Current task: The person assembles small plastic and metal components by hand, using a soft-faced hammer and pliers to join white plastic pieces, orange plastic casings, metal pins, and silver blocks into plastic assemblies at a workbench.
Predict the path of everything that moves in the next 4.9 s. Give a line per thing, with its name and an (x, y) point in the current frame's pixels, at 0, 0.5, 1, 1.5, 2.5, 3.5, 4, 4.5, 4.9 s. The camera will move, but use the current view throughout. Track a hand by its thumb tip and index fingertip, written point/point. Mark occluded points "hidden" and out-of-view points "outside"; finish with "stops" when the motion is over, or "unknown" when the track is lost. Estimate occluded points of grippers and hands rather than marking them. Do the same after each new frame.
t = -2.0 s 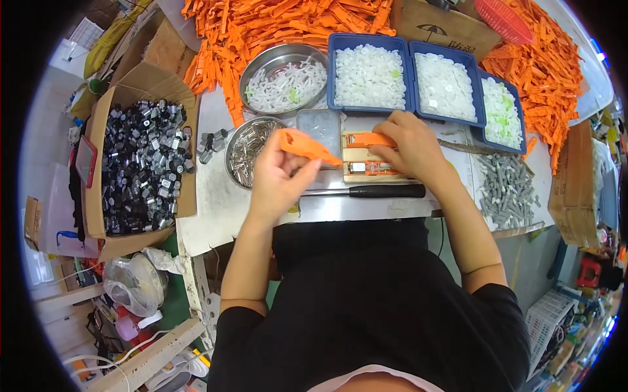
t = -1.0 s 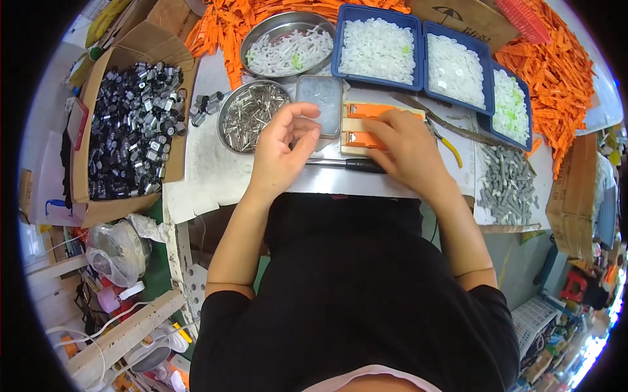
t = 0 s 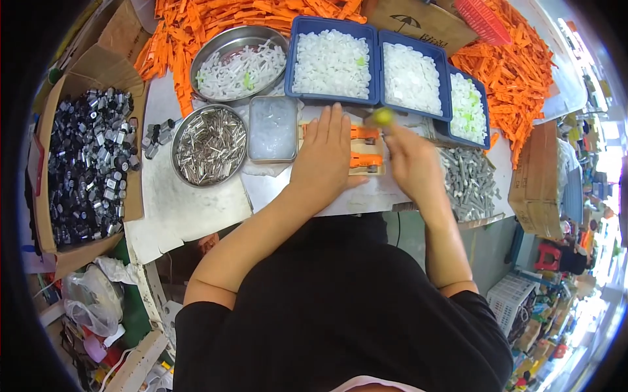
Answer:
soft-faced hammer with black handle: (412, 157) (409, 188) (380, 183) (373, 152) (374, 189) (315, 182) stops
yellow-handled pliers: (399, 152) (399, 152) (399, 152) (399, 152) (399, 152) (427, 120) (364, 142) (337, 148) (327, 190)
orange plastic casing: (357, 160) (357, 160) (357, 160) (357, 160) (357, 160) (344, 131) (334, 160) (297, 163) (305, 200)
left hand: (363, 178)/(345, 117) (360, 179)/(342, 120) (321, 227)/(307, 178) (305, 210)/(298, 187) (256, 192)/(253, 177) (364, 142)/(365, 111) (351, 169)/(339, 146) (316, 170)/(314, 150) (322, 211)/(316, 195)
right hand: (385, 143)/(381, 122) (390, 176)/(385, 159) (352, 179)/(354, 176) (322, 139)/(319, 130) (326, 187)/(316, 170) (427, 135)/(418, 127) (358, 167)/(351, 121) (332, 164)/(335, 150) (340, 199)/(339, 188)

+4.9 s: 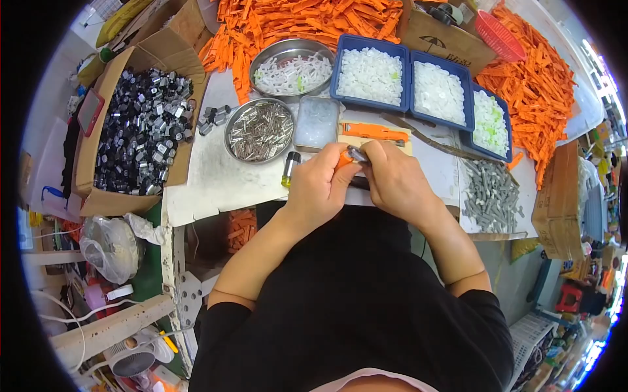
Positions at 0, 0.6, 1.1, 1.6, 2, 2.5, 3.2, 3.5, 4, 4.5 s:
yellow-handled pliers: (362, 159) (419, 129) (428, 106) (387, 158) (439, 136) (437, 160) stops
orange plastic casing: (375, 132) (375, 132) (408, 81) (375, 139) hidden hidden hidden hidden hidden hidden
orange casing half: hidden hidden hidden hidden hidden hidden (525, 110) (395, 130) (356, 110) (356, 135)
orange casing half: hidden hidden hidden hidden hidden hidden (508, 119) (376, 139) (368, 150) (359, 161)
left hand: (356, 165)/(353, 155) (281, 241)/(287, 230) (409, 108)/(411, 103) (389, 146)/(389, 157) (290, 218)/(294, 209) (420, 169)/(425, 161) (402, 178)/(409, 175) (395, 198)/(405, 184) (366, 193)/(378, 153) (201, 120)/(201, 108)
right hand: (371, 167)/(371, 156) (421, 135)/(418, 120) (427, 107)/(426, 93) (402, 160)/(392, 141) (448, 145)/(447, 128) (529, 139)/(529, 134) (516, 104)/(519, 101) (395, 141)/(393, 124) (369, 144)/(368, 115) (353, 166)/(350, 139)

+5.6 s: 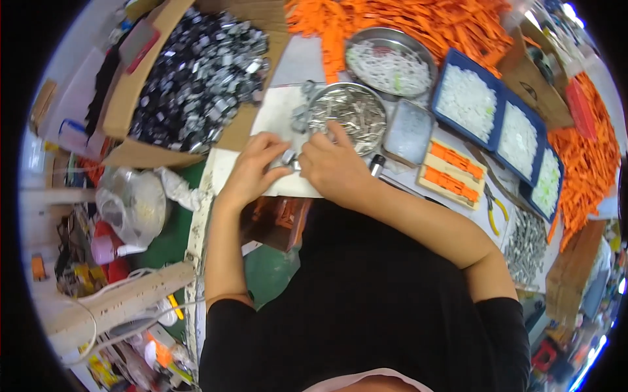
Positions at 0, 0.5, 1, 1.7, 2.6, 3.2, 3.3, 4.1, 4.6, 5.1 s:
small silver block: (297, 164) (439, 136) stops
small silver block: (286, 157) (286, 126) (350, 138) (429, 160) stops
small white plastic gear: hidden hidden hidden hidden (459, 124) (470, 133) (470, 133) hidden hidden hidden
left hand: (286, 173)/(288, 148) (300, 130)/(300, 115) (439, 171)/(448, 156) (356, 112)/(359, 101) (421, 118)/(424, 118) (469, 133)/(472, 135) (464, 128)/(466, 132) (393, 112)/(393, 106) (430, 146)/(433, 140) (344, 114)/(343, 110)
right hand: (312, 170)/(313, 161) (450, 141)/(452, 131) (469, 152)/(474, 130) (453, 142)/(447, 132) (461, 124)/(458, 123) (474, 137)/(470, 133) (476, 135)/(474, 129) (462, 137)/(467, 136) (450, 92)/(453, 84) (458, 96)/(463, 94)

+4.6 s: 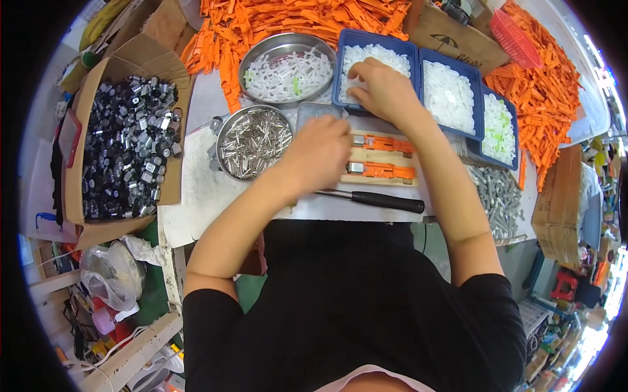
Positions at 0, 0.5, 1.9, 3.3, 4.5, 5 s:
left hand: (342, 156)/(345, 149) (252, 151)/(250, 147) (373, 129)/(379, 130) (259, 142)/(257, 140) (375, 132)/(378, 130) (320, 115)/(318, 91)
right hand: (357, 88)/(359, 78) (365, 90)/(370, 86) (387, 141)/(390, 134) (442, 98)/(444, 92) (383, 143)/(382, 130) (395, 135)/(396, 132)

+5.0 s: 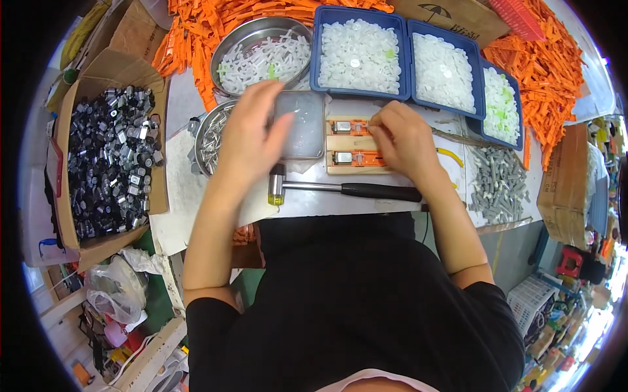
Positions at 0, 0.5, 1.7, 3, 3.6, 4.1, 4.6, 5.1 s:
small white plastic gear: hidden hidden hidden hidden hidden (432, 107) (377, 134) hidden
left hand: (288, 117)/(283, 91) (221, 158)/(218, 144) (329, 130)/(333, 134) (242, 141)/(240, 130) (243, 142)/(241, 138) (318, 119)/(318, 116) (373, 123)/(372, 124) (335, 126)/(335, 100)
right hand: (378, 128)/(378, 125) (369, 138)/(371, 134) (382, 133)/(383, 126) (376, 165)/(380, 163) (496, 113)/(500, 104) (438, 117)/(439, 107) (376, 141)/(376, 130) (384, 129)/(384, 126)

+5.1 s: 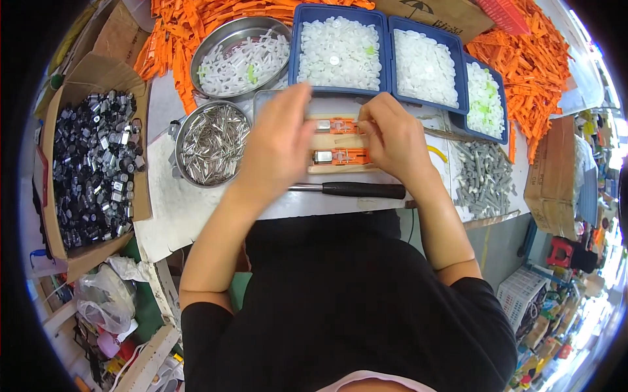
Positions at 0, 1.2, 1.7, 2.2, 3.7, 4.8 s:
small white plastic gear: hidden hidden (465, 93) (362, 132) hidden hidden
left hand: (312, 123)/(312, 96) (205, 140)/(203, 139) (353, 124)/(354, 120) (355, 124)/(357, 125) (262, 60)/(257, 49) (279, 105)/(271, 103)
right hand: (365, 126)/(365, 122) (484, 103)/(488, 98) (460, 102)/(467, 98) (364, 141)/(360, 126) (472, 143)/(477, 138) (450, 128)/(433, 120)

